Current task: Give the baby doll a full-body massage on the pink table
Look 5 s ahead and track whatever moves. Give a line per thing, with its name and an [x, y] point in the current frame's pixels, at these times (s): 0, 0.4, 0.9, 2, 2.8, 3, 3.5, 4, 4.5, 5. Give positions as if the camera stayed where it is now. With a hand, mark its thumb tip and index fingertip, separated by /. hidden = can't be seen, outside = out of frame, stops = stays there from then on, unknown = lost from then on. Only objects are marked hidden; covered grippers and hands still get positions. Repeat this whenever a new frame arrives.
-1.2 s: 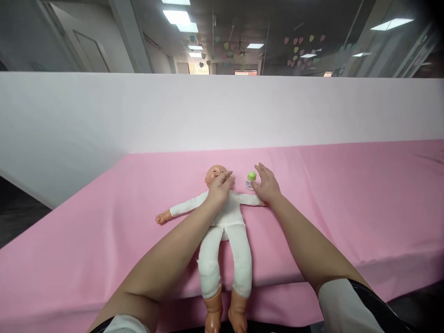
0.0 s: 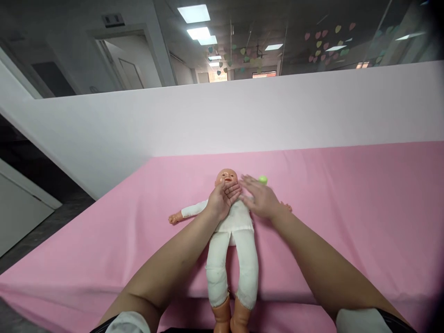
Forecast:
left hand: [226, 180]/[235, 183] [211, 180]/[229, 180] [218, 181]/[239, 182] [208, 177]/[229, 178] [213, 178]/[232, 180] [208, 177]/[228, 177] [217, 180]/[234, 180] [215, 179]/[233, 179] [208, 178]/[225, 177] [219, 180]/[229, 181]
right hand: [241, 198]/[237, 182] [220, 227]/[218, 199] [218, 232]/[218, 196] [221, 228]/[218, 198] [222, 227]/[220, 196] [220, 240]/[214, 204] [222, 226]/[221, 194] [220, 237]/[217, 200] [221, 231]/[216, 201] [222, 220]/[220, 195]

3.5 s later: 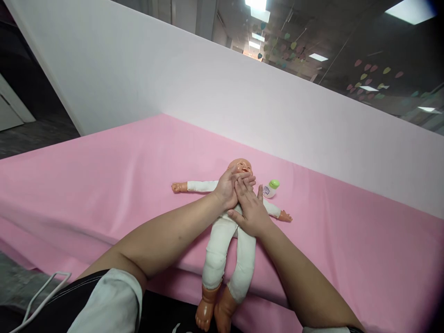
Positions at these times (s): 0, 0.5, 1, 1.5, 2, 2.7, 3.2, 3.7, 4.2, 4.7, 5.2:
left hand: [235, 165]/[251, 172] [234, 164]/[249, 171] [227, 159]/[243, 165] [239, 166]/[247, 171] [224, 185]/[225, 187] [227, 187]/[227, 188] [243, 234]/[256, 211] [232, 194]/[228, 183] [229, 193]/[227, 184] [235, 196]/[233, 185] [241, 223]/[250, 203]
right hand: [225, 212]/[235, 180] [223, 222]/[231, 185] [226, 216]/[229, 185] [227, 206]/[232, 181] [234, 253]/[221, 223] [247, 204]/[245, 189] [251, 202]/[246, 190] [251, 204]/[247, 190] [230, 240]/[227, 203] [248, 199]/[247, 188] [250, 200]/[246, 187]

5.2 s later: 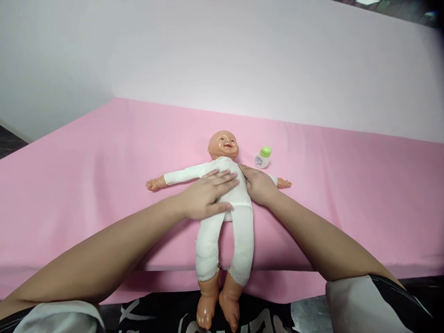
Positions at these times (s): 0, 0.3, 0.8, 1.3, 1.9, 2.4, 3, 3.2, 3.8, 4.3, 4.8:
left hand: [233, 208]/[241, 181] [221, 177]/[218, 162] [217, 172]/[217, 164] [219, 175]/[219, 165] [231, 197]/[235, 172] [219, 177]/[215, 161] [215, 177]/[214, 162] [203, 177]/[203, 164] [172, 169]/[165, 166] [173, 162]/[168, 152] [170, 158]/[167, 156]
right hand: [240, 178]/[234, 165] [244, 177]/[236, 165] [226, 236]/[209, 205] [238, 178]/[235, 164] [244, 177]/[234, 165] [232, 226]/[217, 198] [233, 186]/[235, 164] [244, 183]/[247, 168] [278, 185]/[276, 176] [278, 180]/[279, 167] [279, 172]/[278, 167]

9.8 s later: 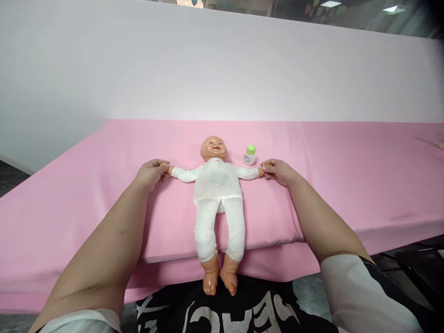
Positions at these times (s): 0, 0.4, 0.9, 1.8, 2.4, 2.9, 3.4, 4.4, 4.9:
left hand: [171, 167]/[169, 165] [168, 162]/[169, 165] [170, 166]/[170, 163] [182, 173]/[181, 173] [206, 189]/[211, 177] [181, 163]/[176, 161] [177, 163]/[171, 161] [179, 166]/[174, 167] [190, 171]/[186, 163]
right hand: [261, 168]/[263, 167] [260, 161]/[264, 168] [261, 170]/[266, 167] [256, 166]/[258, 165] [236, 186]/[229, 181] [254, 162]/[260, 151] [258, 168]/[266, 154] [260, 163]/[265, 159] [253, 162]/[259, 154]

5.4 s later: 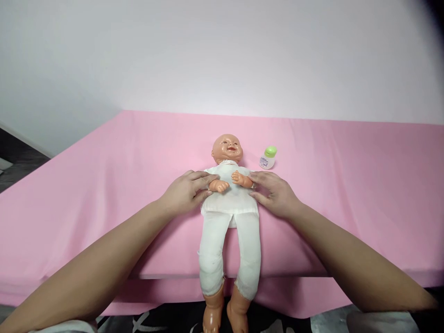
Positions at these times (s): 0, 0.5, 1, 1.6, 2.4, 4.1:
left hand: [212, 190]/[219, 178] [189, 165]/[186, 171] [200, 175]/[200, 168] [206, 181]/[206, 171] [195, 170]/[192, 164] [190, 165]/[188, 164]
right hand: [251, 191]/[246, 178] [281, 164]/[287, 161] [271, 173]/[281, 154] [263, 177]/[265, 159] [279, 166]/[293, 151] [278, 168]/[292, 153]

